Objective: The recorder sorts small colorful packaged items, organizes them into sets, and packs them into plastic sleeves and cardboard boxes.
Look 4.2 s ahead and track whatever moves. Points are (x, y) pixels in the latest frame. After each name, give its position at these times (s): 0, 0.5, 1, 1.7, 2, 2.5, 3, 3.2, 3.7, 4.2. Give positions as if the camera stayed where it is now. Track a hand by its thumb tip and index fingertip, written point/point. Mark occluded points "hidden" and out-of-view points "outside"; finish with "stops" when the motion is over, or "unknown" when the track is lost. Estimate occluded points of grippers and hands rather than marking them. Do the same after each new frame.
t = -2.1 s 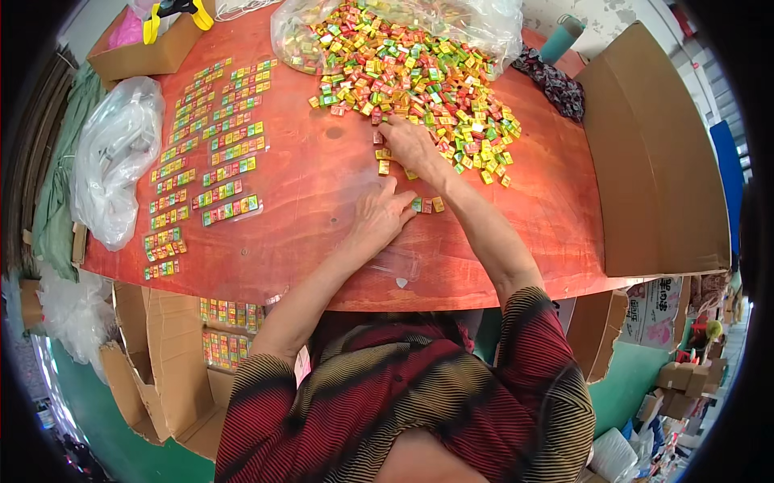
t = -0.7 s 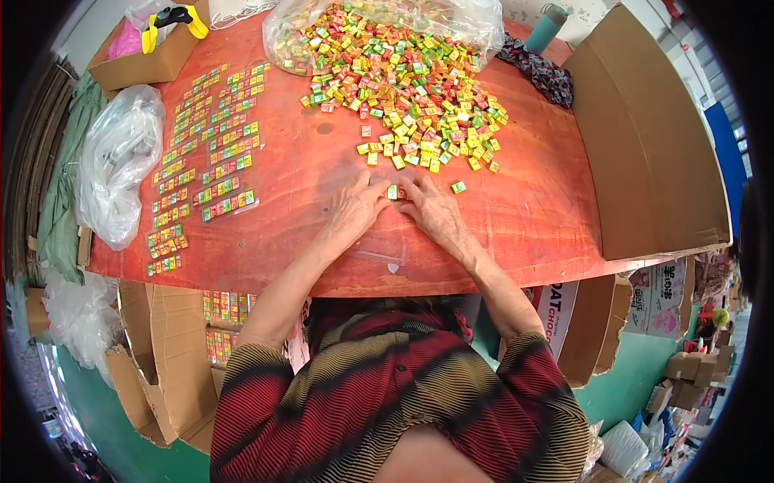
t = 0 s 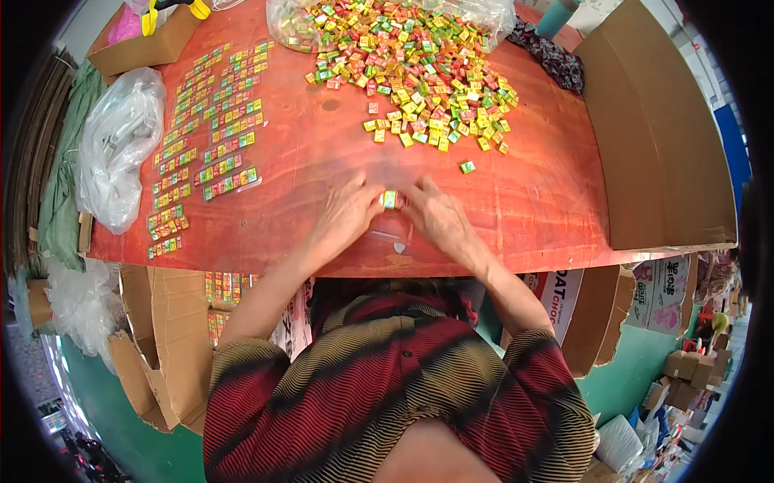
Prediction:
clear plastic candy sleeve: (382, 229) (373, 224) (373, 221) (301, 218) (274, 209) stops
clear plastic candy sleeve: hidden hidden hidden (460, 221) (412, 217) stops
row of colorful wrapped candies: (389, 199) (374, 224) (373, 221) (301, 218) (274, 209) stops
row of mostly yellow wrapped candies: hidden hidden hidden hidden hidden (393, 165) (369, 160) (371, 153) (377, 153) (366, 161)
left hand: (383, 208)/(382, 191) (366, 259)/(356, 218) (369, 264)/(351, 215) (332, 236)/(323, 200) (339, 193)/(332, 168) (394, 176)/(395, 148) (372, 174)/(369, 157) (368, 163)/(365, 151) (377, 162)/(373, 150) (378, 174)/(362, 162)
right hand: (409, 208)/(403, 189) (390, 276)/(399, 231) unknown

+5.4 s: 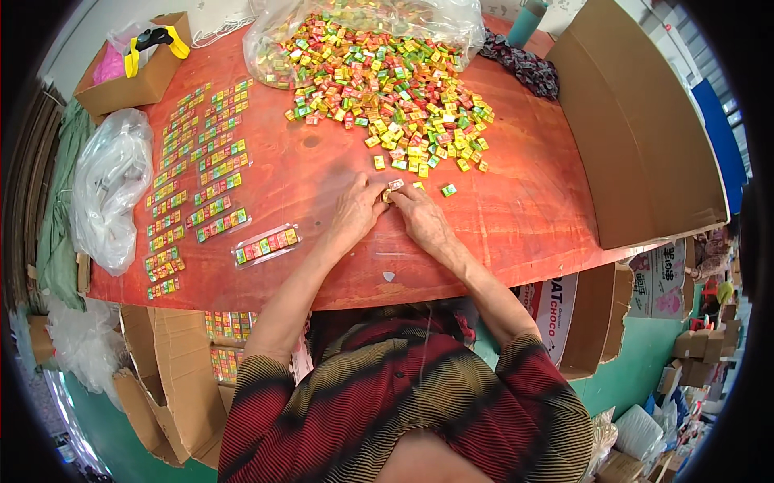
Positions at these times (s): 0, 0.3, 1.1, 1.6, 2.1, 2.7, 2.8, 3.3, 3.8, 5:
clear plastic candy sleeve: (403, 245) (403, 245) (403, 245) (403, 245) (403, 245) (403, 245) (403, 245) (403, 245) (403, 245) (357, 257)
row of mostly yellow wrapped candies: (387, 196) (397, 199) (416, 203) (420, 203) (402, 202) (406, 204) (409, 206) (405, 204) (401, 204) (355, 256)
green wrapped candy: (447, 190) (447, 190) (447, 190) (447, 190) hidden hidden hidden (439, 206) hidden hidden
left hand: (387, 206)/(386, 186) (391, 208)/(389, 189) (402, 215)/(403, 196) (402, 214)/(401, 196) (388, 217)/(388, 196) (398, 217)/(399, 194) (397, 218)/(399, 193) (373, 217)/(375, 194) (386, 217)/(387, 193) (382, 288)/(367, 250)
right hand: (404, 210)/(394, 195) (429, 196)/(414, 178) (446, 206)/(440, 191) (415, 146)/(421, 145) (405, 183)/(406, 179) (420, 218)/(415, 194) (422, 220)/(415, 195) (436, 222)/(435, 193) (424, 220)/(422, 195) (379, 301)/(381, 251)

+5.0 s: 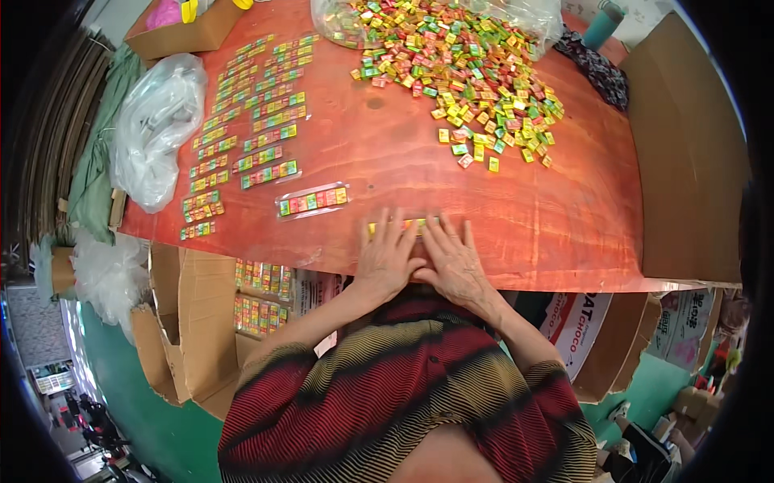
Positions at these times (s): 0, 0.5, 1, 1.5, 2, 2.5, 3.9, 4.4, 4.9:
clear plastic candy sleeve: (404, 227) (307, 220) (288, 227) stops
clear plastic candy sleeve: hidden hidden hidden (548, 200) (495, 226) (450, 229) (427, 221) stops
clear plastic candy sleeve: hidden hidden hidden (538, 184) (537, 197) (517, 237) hidden (515, 219) (515, 219)
row of mostly yellow wrapped candies: (404, 226) (312, 220) (287, 229) (292, 226) stops
left hand: (423, 264)/(416, 222) (318, 232)/(307, 196) (344, 224)/(331, 193) (516, 250)/(538, 226) (475, 237)/(482, 228) (454, 240)/(456, 228) (445, 160)/(450, 139) (425, 167)/(428, 154) (418, 169)/(420, 150)
right hand: (418, 276)/(430, 225) (433, 233)/(441, 200) (569, 211)/(591, 197) (540, 210)/(556, 194) (538, 224)/(544, 212) (516, 252)/(520, 244) (535, 203)/(537, 193) (478, 162)/(478, 153) (440, 161)/(438, 151)

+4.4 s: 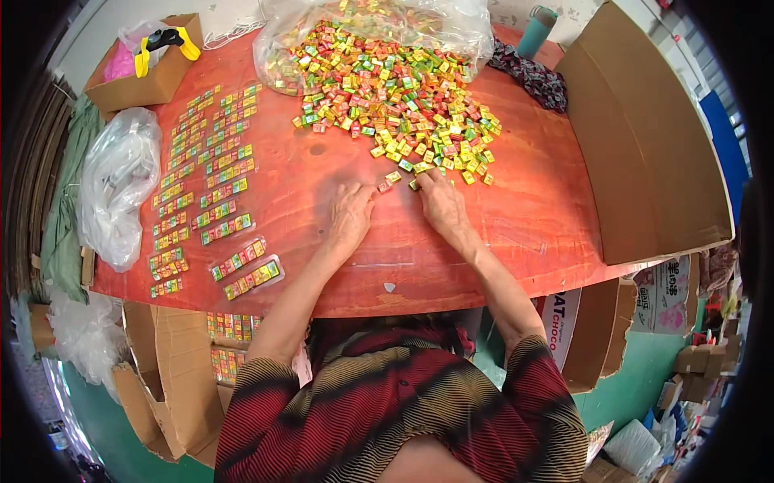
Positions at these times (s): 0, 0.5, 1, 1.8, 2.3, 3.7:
left hand: (374, 205)/(375, 192) (367, 208)/(368, 190) (376, 205)/(377, 183) (341, 135)/(335, 108) (338, 167)/(341, 151) (347, 189)/(349, 168)
right hand: (424, 192)/(423, 184) (388, 197)/(384, 188) (404, 187)/(391, 174) (365, 168)/(361, 159) (346, 160)/(346, 156) (384, 171)/(382, 167)

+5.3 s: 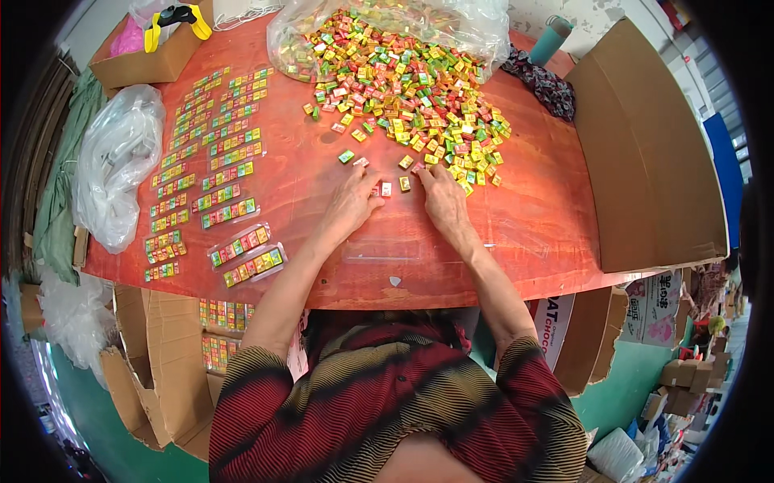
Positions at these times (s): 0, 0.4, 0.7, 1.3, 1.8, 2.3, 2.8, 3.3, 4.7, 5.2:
row of colorful wrapped candies: (382, 190) (405, 185) (408, 193) (413, 192) (402, 193) (407, 193) (399, 193) (399, 193) (395, 195) (388, 247)
left hand: (384, 201)/(385, 175) (402, 196)/(406, 177) (399, 205)/(403, 186) (405, 210)/(407, 189) (395, 208)/(395, 179) (408, 204)/(408, 187) (394, 207)/(395, 182) (381, 209)/(386, 181) (384, 204)/(386, 187) (375, 264)/(370, 239)
right hand: (429, 188)/(425, 176) (432, 191)/(427, 179) (427, 203)/(421, 194) (428, 197)/(428, 186) (415, 169)/(422, 164) (423, 195)/(424, 178) (417, 205)/(417, 185) (433, 207)/(433, 179) (416, 207)/(411, 186) (409, 267)/(408, 242)

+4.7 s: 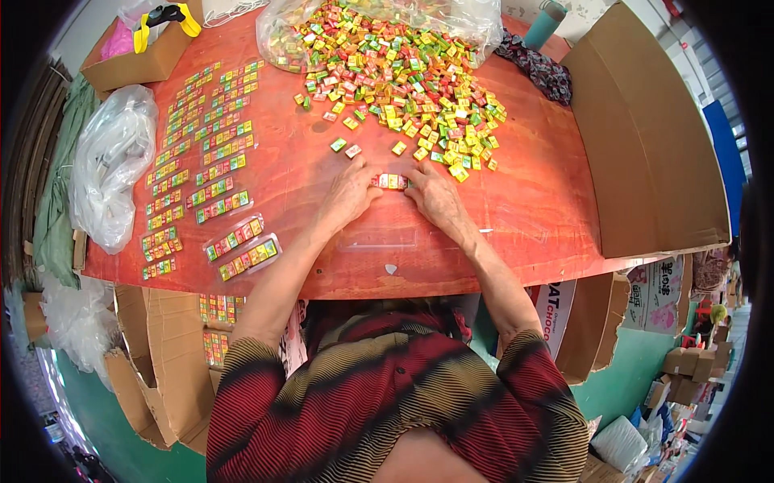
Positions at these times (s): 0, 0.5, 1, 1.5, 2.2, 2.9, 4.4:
clear plastic candy sleeve: (379, 238) (379, 237) (378, 239) (340, 217) (251, 272) (230, 271) (230, 271)
clear plastic candy sleeve: (467, 225) (467, 225) (467, 225) (467, 225) (467, 225) (468, 234) (391, 245)
row of colorful wrapped candies: (389, 181) (383, 234) (379, 239) (338, 218) (250, 273) (230, 271) (230, 271)
pink wrapped candy: (352, 151) (352, 151) (352, 151) (352, 151) (352, 151) (352, 151) (365, 169)
left hand: (379, 191)/(381, 174) (371, 251)/(365, 226) (377, 272)/(364, 232) (357, 244)/(350, 215) (265, 283)/(252, 255) (349, 246)/(345, 222) (350, 166)/(343, 156)
right hand: (412, 193)/(405, 172) (406, 254)/(404, 228) (384, 290)/(398, 240) (367, 254)/(367, 217) (294, 292)/(279, 265) (456, 237)/(464, 214) (369, 166)/(361, 156)

